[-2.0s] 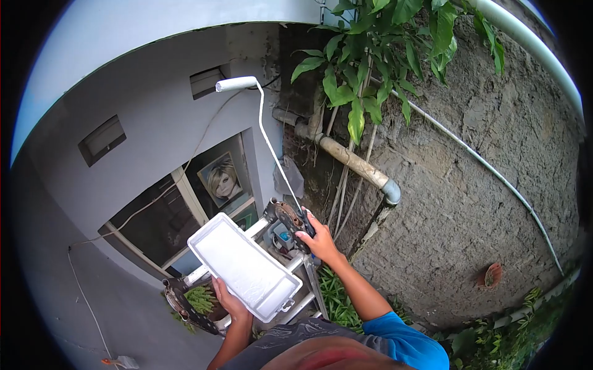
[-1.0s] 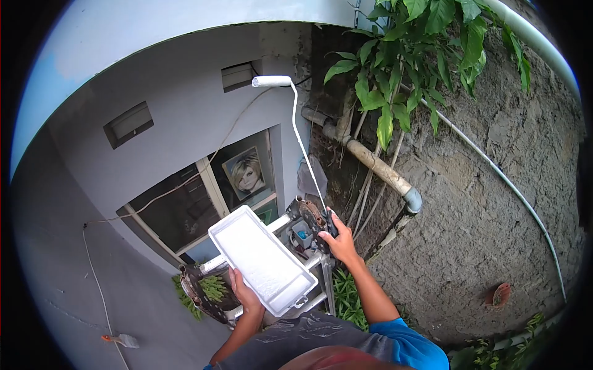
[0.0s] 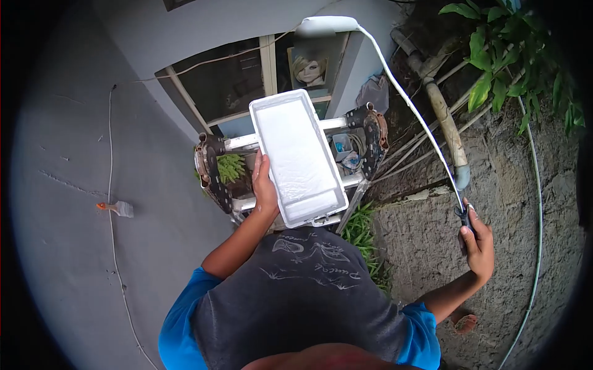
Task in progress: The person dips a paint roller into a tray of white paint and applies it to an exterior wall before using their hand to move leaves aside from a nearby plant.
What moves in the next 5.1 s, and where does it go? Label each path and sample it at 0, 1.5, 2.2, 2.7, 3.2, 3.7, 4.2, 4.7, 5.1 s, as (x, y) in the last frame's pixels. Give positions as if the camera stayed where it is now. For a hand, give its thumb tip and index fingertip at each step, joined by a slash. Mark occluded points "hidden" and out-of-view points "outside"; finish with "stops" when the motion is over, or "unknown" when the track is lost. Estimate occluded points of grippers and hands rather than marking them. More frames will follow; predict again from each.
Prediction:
long-handled paint roller: (408, 100) (342, 171) (349, 183) (354, 201) (348, 208) (355, 228) (359, 234) (352, 236) (354, 238)
right hand: (462, 227)/(466, 206) (426, 264)/(429, 237) (432, 300)/(438, 271) (428, 325)/(436, 304) (422, 316)/(428, 290) (432, 344)/(438, 321) (436, 347)/(442, 327) (417, 339)/(427, 317) (422, 336)/(432, 316)

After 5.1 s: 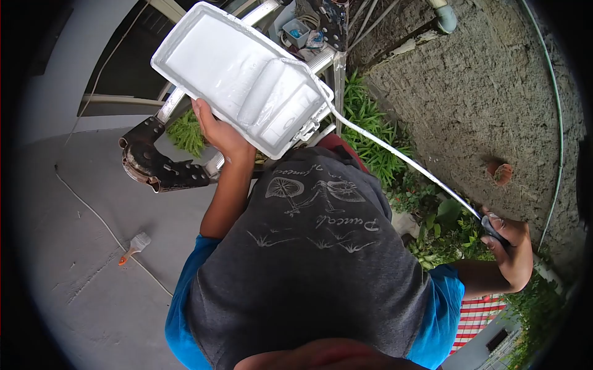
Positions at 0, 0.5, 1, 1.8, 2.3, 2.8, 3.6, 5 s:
long-handled paint roller: (361, 132) (347, 122) (346, 119) (359, 113) outside hidden hidden hidden
left hand: (202, 101)/(201, 85) (198, 101)/(202, 85) (198, 101)/(201, 85) (200, 103)/(201, 86) (197, 105)/(198, 89) (198, 106)/(196, 87) (198, 106)/(195, 86) (195, 107)/(190, 90)
right hand: (485, 240)/(493, 215) (481, 234)/(480, 209) (479, 224)/(479, 202) (491, 234)/(497, 212) (525, 194)/(530, 163) unknown

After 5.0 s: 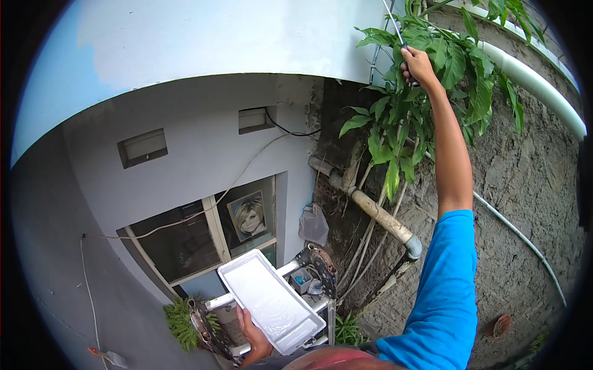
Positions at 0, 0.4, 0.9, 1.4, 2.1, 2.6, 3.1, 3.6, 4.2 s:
long-handled paint roller: (397, 28) (391, 35) (389, 20) (400, 10) (403, 33) (403, 19) (405, 25) (408, 36) (406, 33)
right hand: (402, 50)/(398, 51) (397, 58)/(393, 59) (384, 30)/(384, 35) (398, 14)/(397, 17) (414, 62)/(412, 59) (401, 21)/(399, 22) (401, 21)/(400, 25) (413, 50)/(410, 52) (404, 38)/(403, 39)

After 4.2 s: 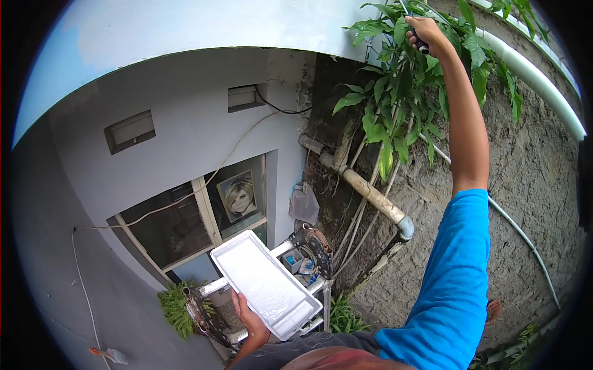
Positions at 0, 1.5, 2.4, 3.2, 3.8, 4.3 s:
long-handled paint roller: (408, 14) (418, 24) (414, 8) (412, 4) (409, 3) (407, 0)
right hand: (406, 18)/(404, 19) (423, 35)/(419, 35) (417, 19)/(414, 17) (416, 17)/(412, 18) (412, 13)/(410, 12) (407, 6)/(404, 8)

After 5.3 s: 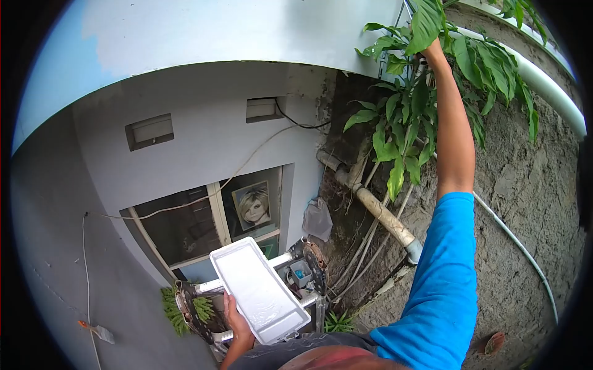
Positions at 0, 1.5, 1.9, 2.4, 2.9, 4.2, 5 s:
long-handled paint roller: (409, 11) (409, 9) (407, 31) (402, 91) (370, 154) (259, 280) (318, 242)
right hand: (412, 27)/(409, 33) (406, 15)/(405, 18) (402, 37)/(399, 41) (402, 109)/(401, 104) (394, 233)/(394, 223) (335, 338)/(335, 329) (358, 304)/(362, 305)

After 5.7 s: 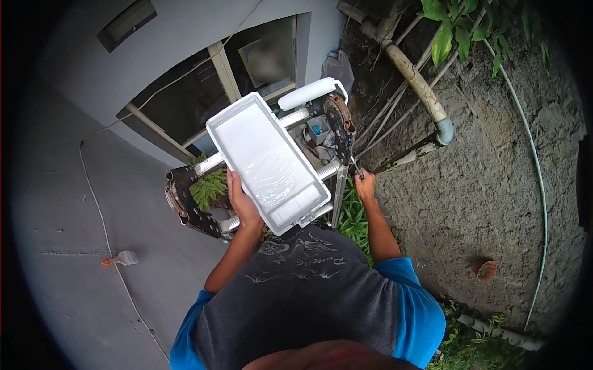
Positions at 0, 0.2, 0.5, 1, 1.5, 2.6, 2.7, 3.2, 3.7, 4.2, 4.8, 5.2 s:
long-handled paint roller: (338, 102) (328, 99) (323, 97) stops
right hand: (356, 171)/(360, 176) (351, 168)/(355, 170) (340, 169)/(343, 164) (333, 165)/(335, 157) (334, 152)/(328, 154) (375, 138)/(377, 133) (414, 74)/(409, 70) unknown

